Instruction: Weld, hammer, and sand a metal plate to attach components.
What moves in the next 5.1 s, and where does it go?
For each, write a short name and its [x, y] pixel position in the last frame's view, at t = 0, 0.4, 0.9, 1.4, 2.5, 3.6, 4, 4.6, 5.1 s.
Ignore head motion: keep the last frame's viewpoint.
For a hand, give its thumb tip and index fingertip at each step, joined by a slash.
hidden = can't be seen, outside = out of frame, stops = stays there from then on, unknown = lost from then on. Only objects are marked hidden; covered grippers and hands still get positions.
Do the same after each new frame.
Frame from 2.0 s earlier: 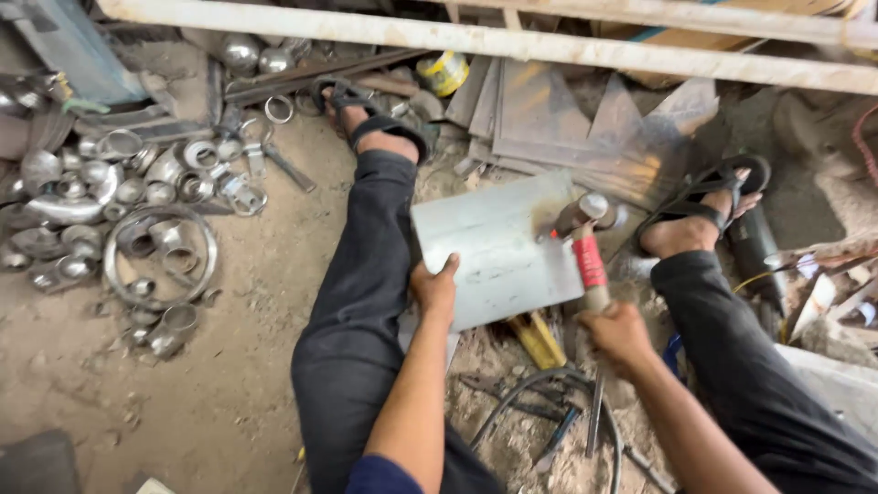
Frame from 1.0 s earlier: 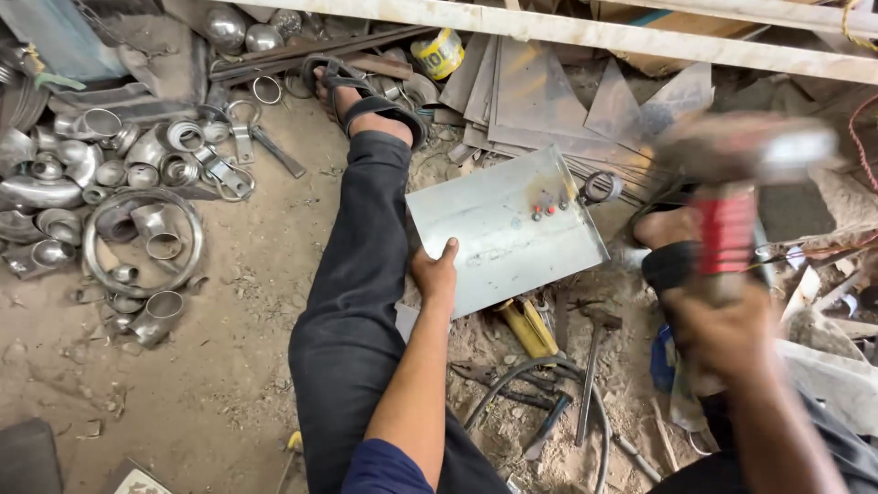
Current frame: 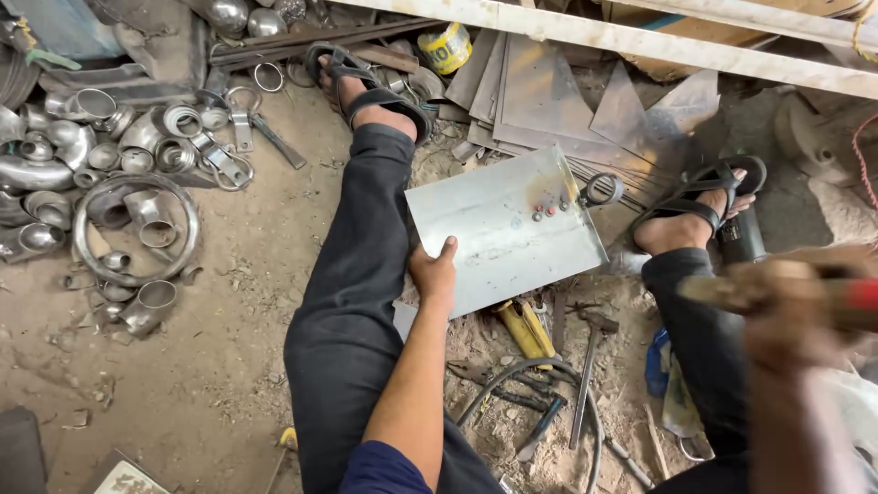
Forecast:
ball-peen hammer with red-banded handle: [851, 295] [648, 257] [588, 261] [839, 283] [606, 262] [775, 289] [673, 261] [613, 245] [610, 252]
right hand: [719, 291]/[711, 305] [627, 316]/[636, 322] [583, 309]/[596, 320] [723, 320]/[734, 325] [598, 326]/[614, 330] [853, 288]/[822, 315] [639, 317]/[652, 334] [604, 301]/[606, 309] [594, 304]/[600, 313]

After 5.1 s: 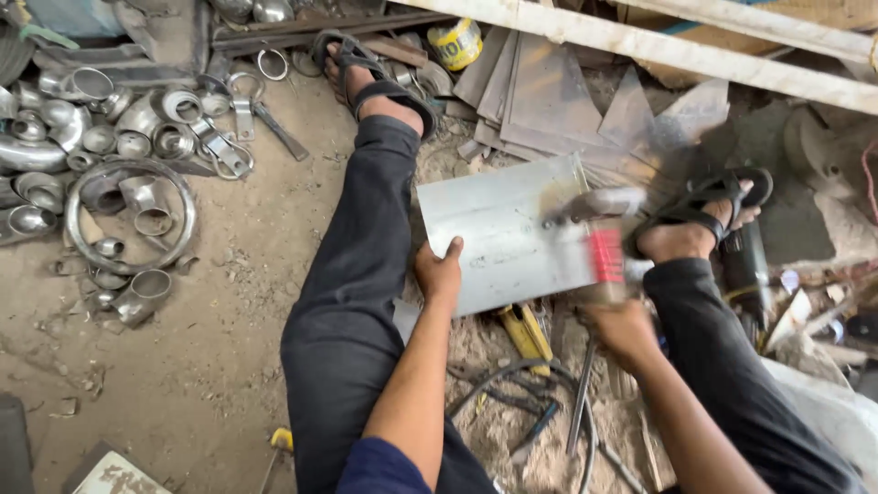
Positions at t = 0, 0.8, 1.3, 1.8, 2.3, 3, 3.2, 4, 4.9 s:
rectangular steel plate with rivets: [510, 235] [500, 245] [501, 235] [500, 233] [518, 250] [484, 235] [499, 236] [508, 242] [509, 242]
ball-peen hammer with red-banded handle: [605, 257] [590, 284] [708, 262] [785, 228] [616, 236] [600, 212] [818, 220] [812, 336] [621, 239]
left hand: [459, 241]/[445, 235] [448, 249]/[433, 243] [448, 243]/[421, 243] [448, 240]/[433, 245] [469, 253]/[463, 252] [451, 249]/[434, 258] [452, 244]/[433, 250] [458, 249]/[454, 248] [454, 247]/[444, 243]
right hand: [589, 308]/[594, 317] [599, 332]/[620, 331] [641, 277]/[658, 266] [688, 280]/[704, 288] [609, 303]/[625, 301] [589, 275]/[600, 278] [707, 247]/[717, 248] [819, 276]/[819, 288] [615, 292]/[628, 304]

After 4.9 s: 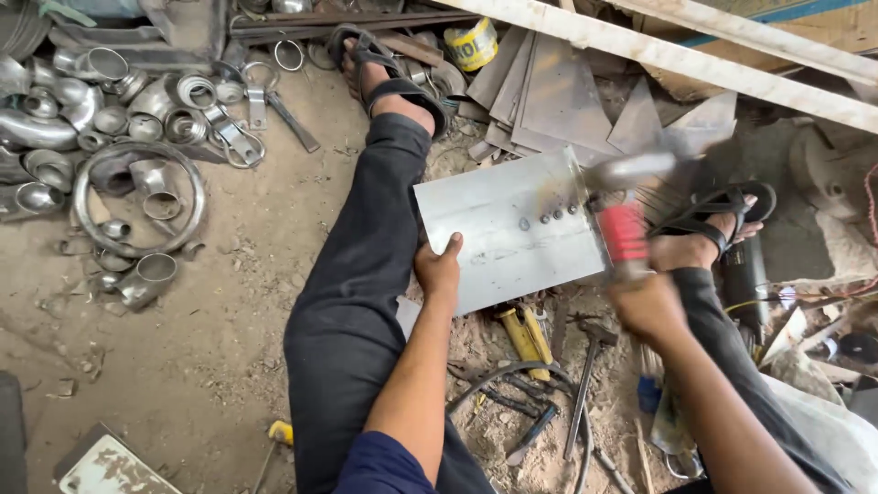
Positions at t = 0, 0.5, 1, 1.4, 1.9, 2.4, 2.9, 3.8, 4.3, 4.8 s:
rectangular steel plate with rivets: [512, 232] [510, 228] [498, 237] [506, 227] [508, 233] [505, 232] [507, 221] [507, 225] [485, 229] [502, 222]
ball-peen hammer with red-banded handle: [624, 235] [819, 361] [683, 221] [608, 246] [850, 294] [765, 199] [626, 206] [828, 184] [654, 222] [668, 230]
left hand: [457, 233]/[446, 229] [455, 231]/[441, 238] [448, 233]/[442, 232] [454, 230]/[440, 226] [451, 230]/[445, 230] [444, 234]/[436, 232] [450, 238]/[433, 237] [455, 228]/[451, 233] [441, 232]/[438, 232] [448, 233]/[443, 249]
right hand: [615, 287]/[627, 301] [817, 278]/[813, 306] [650, 280]/[666, 279] [598, 295]/[612, 297] [776, 270]/[784, 280] [690, 264]/[700, 273] [624, 272]/[641, 286] [733, 268]/[752, 265] [630, 298]/[627, 283] [624, 291]/[628, 289]

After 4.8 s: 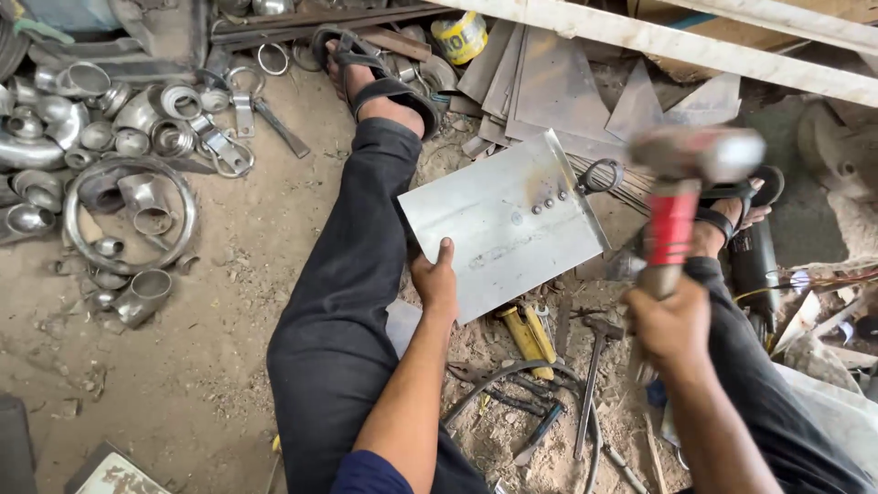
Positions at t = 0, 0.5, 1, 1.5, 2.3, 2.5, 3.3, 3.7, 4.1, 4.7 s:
rectangular steel plate with rivets: [502, 225] [510, 240] [519, 237] [520, 238] [525, 239] [512, 245] [515, 237] [515, 233] [514, 232] [507, 236]
ball-peen hammer with red-banded handle: [671, 229] [805, 348] [673, 202] [643, 272] [617, 272] [682, 239] [748, 247] [604, 258] [870, 231] [848, 191]
left hand: [448, 238]/[443, 254] [454, 244]/[452, 246] [468, 247]/[456, 248] [464, 240]/[460, 240] [464, 244]/[460, 242] [456, 239]/[458, 240] [453, 238]/[453, 239] [455, 238]/[455, 243] [453, 236]/[450, 236] [451, 240]/[449, 245]
right hand: [627, 293]/[632, 291] [855, 303]/[851, 314] [637, 271]/[645, 273] [623, 320]/[633, 318] [615, 318]/[635, 304] [651, 302]/[675, 294] [701, 321]/[721, 321] [614, 316]/[624, 314] [742, 260]/[761, 267] [748, 250]/[781, 246]

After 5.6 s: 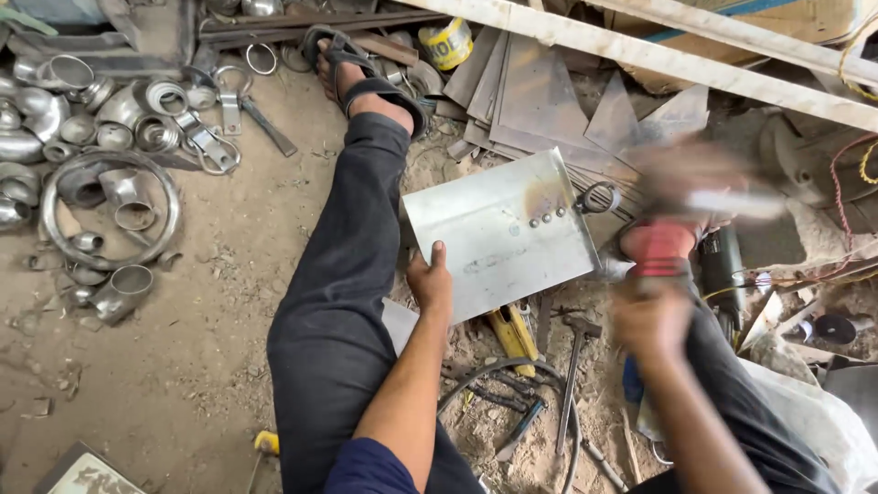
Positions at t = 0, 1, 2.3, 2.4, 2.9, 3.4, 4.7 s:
ball-peen hammer with red-banded handle: [661, 250] [696, 194] [527, 265] [588, 259] [614, 253] [836, 287] [820, 208]
left hand: [439, 243]/[440, 242] [444, 242]/[448, 250] [439, 239]/[438, 256] [439, 236]/[445, 246] [440, 232]/[450, 241] [432, 238]/[440, 254] [418, 242]/[424, 256]
right hand: [619, 293]/[639, 303] [675, 286]/[696, 294] [551, 327]/[559, 306] [586, 333]/[604, 329] [587, 303]/[592, 311] [721, 312]/[722, 318] [724, 279]/[723, 281]

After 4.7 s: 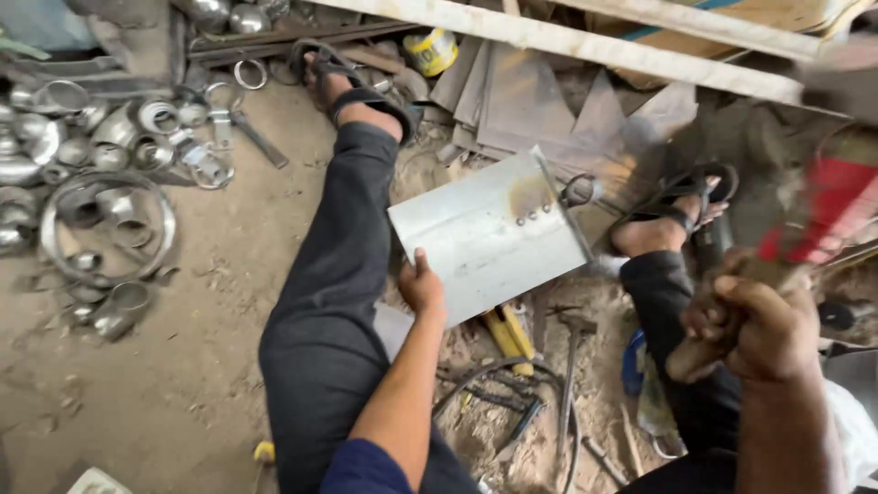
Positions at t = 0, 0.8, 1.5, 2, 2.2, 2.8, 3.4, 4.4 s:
rectangular steel plate with rivets: [488, 237] [497, 240] [509, 244] [506, 247] [511, 244] [515, 244] [532, 247] [592, 315]
ball-peen hammer with red-banded handle: [818, 213] [759, 288] [830, 301] [643, 226] [665, 302] [549, 394] [490, 383] [590, 466]
left hand: [421, 250]/[427, 264] [429, 246]/[442, 263] [453, 244]/[445, 251] [460, 249]/[444, 260] [452, 242]/[443, 251] [447, 241]/[441, 245] [467, 239]/[467, 232] [594, 363]/[567, 329]
right hand: [723, 284]/[722, 287] [707, 351]/[701, 338] [794, 317]/[799, 322] [619, 293]/[623, 303] [632, 360]/[630, 357] [570, 445]/[576, 434] [526, 418]/[525, 405] [646, 372]/[623, 353]

